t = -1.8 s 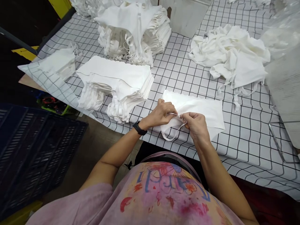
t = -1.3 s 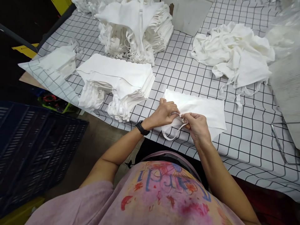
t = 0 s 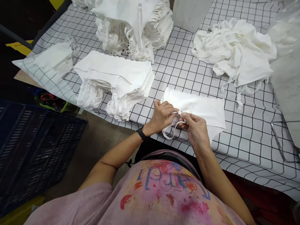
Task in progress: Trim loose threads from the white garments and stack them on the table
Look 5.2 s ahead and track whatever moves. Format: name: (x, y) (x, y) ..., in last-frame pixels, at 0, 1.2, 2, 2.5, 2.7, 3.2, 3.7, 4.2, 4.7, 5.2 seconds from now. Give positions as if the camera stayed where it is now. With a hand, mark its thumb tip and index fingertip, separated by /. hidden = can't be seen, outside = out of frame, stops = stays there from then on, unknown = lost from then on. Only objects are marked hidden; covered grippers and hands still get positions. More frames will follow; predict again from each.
white garment with straps: (195, 110) (194, 109) (191, 108) (191, 108) (190, 108) (190, 108) (189, 109) stops
left hand: (175, 111)/(178, 112) (173, 113)/(176, 115) (179, 112)/(178, 114) (179, 113)/(178, 114) (180, 113)/(178, 114) (181, 112)/(178, 114) (180, 110)/(177, 113) (180, 110)/(178, 114) (182, 110)/(180, 113) (183, 115)/(180, 117)
right hand: (179, 113)/(179, 116) (179, 111)/(179, 116) (180, 112)/(178, 112) (180, 112)/(181, 112) (180, 112)/(182, 113) (180, 111)/(182, 114) (179, 111)/(183, 116) (180, 112)/(183, 116) (184, 112)/(185, 112) (186, 112)/(186, 112)

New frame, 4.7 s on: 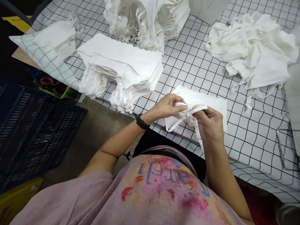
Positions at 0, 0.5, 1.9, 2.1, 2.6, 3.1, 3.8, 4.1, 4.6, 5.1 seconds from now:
white garment with straps: (197, 108) (198, 109) (206, 110) (207, 111) (206, 112) (200, 113) (202, 113) (196, 111) (198, 115) (221, 126)
left hand: (190, 108)/(187, 110) (191, 113)/(188, 115) (192, 111)/(188, 114) (190, 111)/(189, 114) (181, 106)/(186, 105) (177, 102)/(184, 100) (180, 112)/(179, 112) (175, 96)/(179, 94) (189, 97)/(190, 94) (253, 121)/(227, 111)
right hand: (191, 110)/(192, 110) (194, 110)/(194, 110) (197, 106)/(195, 112) (199, 106)/(195, 112) (211, 122)/(206, 116) (225, 118)/(223, 113) (228, 105)/(226, 98) (216, 101)/(215, 98) (228, 101)/(226, 102) (275, 111)/(258, 109)

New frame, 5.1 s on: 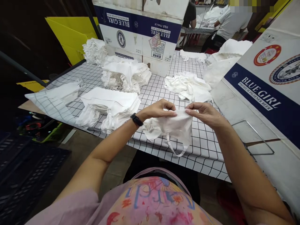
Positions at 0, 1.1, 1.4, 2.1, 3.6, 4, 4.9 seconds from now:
white garment with straps: (172, 126) (182, 101) (187, 90) (166, 132) (167, 123) (169, 111) (177, 93)
left hand: (179, 117)/(173, 117) (150, 76)/(150, 74) (146, 71)/(151, 68) (152, 106)/(155, 107) (148, 93)/(150, 92) (138, 82)/(143, 82) (138, 76)/(140, 77)
right hand: (186, 111)/(186, 112) (230, 100)/(230, 102) (231, 93)/(232, 94) (192, 96)/(199, 90) (175, 124)/(180, 128) (197, 118)/(195, 121) (219, 90)/(219, 93)

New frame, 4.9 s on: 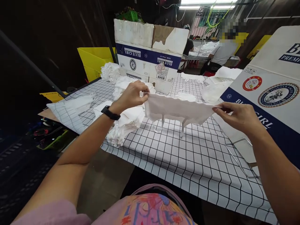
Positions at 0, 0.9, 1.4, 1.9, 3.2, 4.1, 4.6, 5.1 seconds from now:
white garment with straps: (178, 110) (183, 106) (184, 117) (122, 156) (125, 114) (118, 112) stops
white garment with straps: hidden hidden hidden hidden hidden (185, 97) (181, 107) (183, 113)
left hand: (146, 95)/(148, 96) (148, 88)/(152, 85) (144, 101)/(148, 97) (51, 132)/(58, 130) (105, 105)/(109, 99) (127, 104)/(129, 103) (169, 117)/(173, 114) (178, 106)/(180, 107)
right hand: (215, 109)/(215, 111) (216, 104)/(219, 98) unknown

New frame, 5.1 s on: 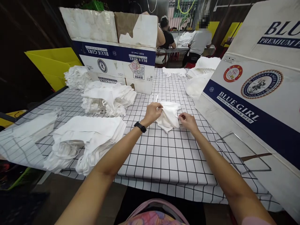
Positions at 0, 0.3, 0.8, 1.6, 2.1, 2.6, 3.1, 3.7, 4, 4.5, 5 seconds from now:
white garment with straps: (168, 116) (163, 112) (162, 138) (161, 140) (164, 136) (174, 128) (187, 131) (176, 131) (174, 141) (190, 174) (203, 188)
left hand: (161, 109)/(163, 110) (166, 92)/(165, 93) (150, 112)/(146, 113) (162, 124)/(160, 118) (152, 127)/(151, 106) (153, 106)/(150, 93) (174, 136)/(170, 125) (165, 122)/(164, 122) (174, 136)/(165, 142) (192, 134)/(199, 128) (213, 168)/(204, 143)
right hand: (180, 117)/(179, 118) (169, 117)/(169, 108) (183, 122)/(182, 124) (181, 135)/(166, 134) (182, 126)/(182, 126) (200, 107)/(195, 111) (199, 103)/(202, 110) (197, 110)/(201, 112) (186, 120)/(192, 113) (198, 145)/(192, 132) (217, 165)/(204, 142)

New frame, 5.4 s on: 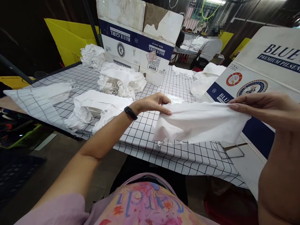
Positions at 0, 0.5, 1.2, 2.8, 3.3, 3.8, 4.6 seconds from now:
white garment with straps: (199, 123) (196, 119) (180, 123) (231, 111) (231, 156) (183, 163) (169, 132)
left hand: (174, 115)/(168, 114) (173, 105)/(172, 102) (188, 110)/(185, 109) (153, 47)/(159, 41) (154, 90)/(157, 84) (141, 122)/(142, 119) (163, 132)/(165, 126)
right hand: (231, 109)/(228, 104) (218, 104)/(218, 108) (189, 115)/(185, 115) unknown

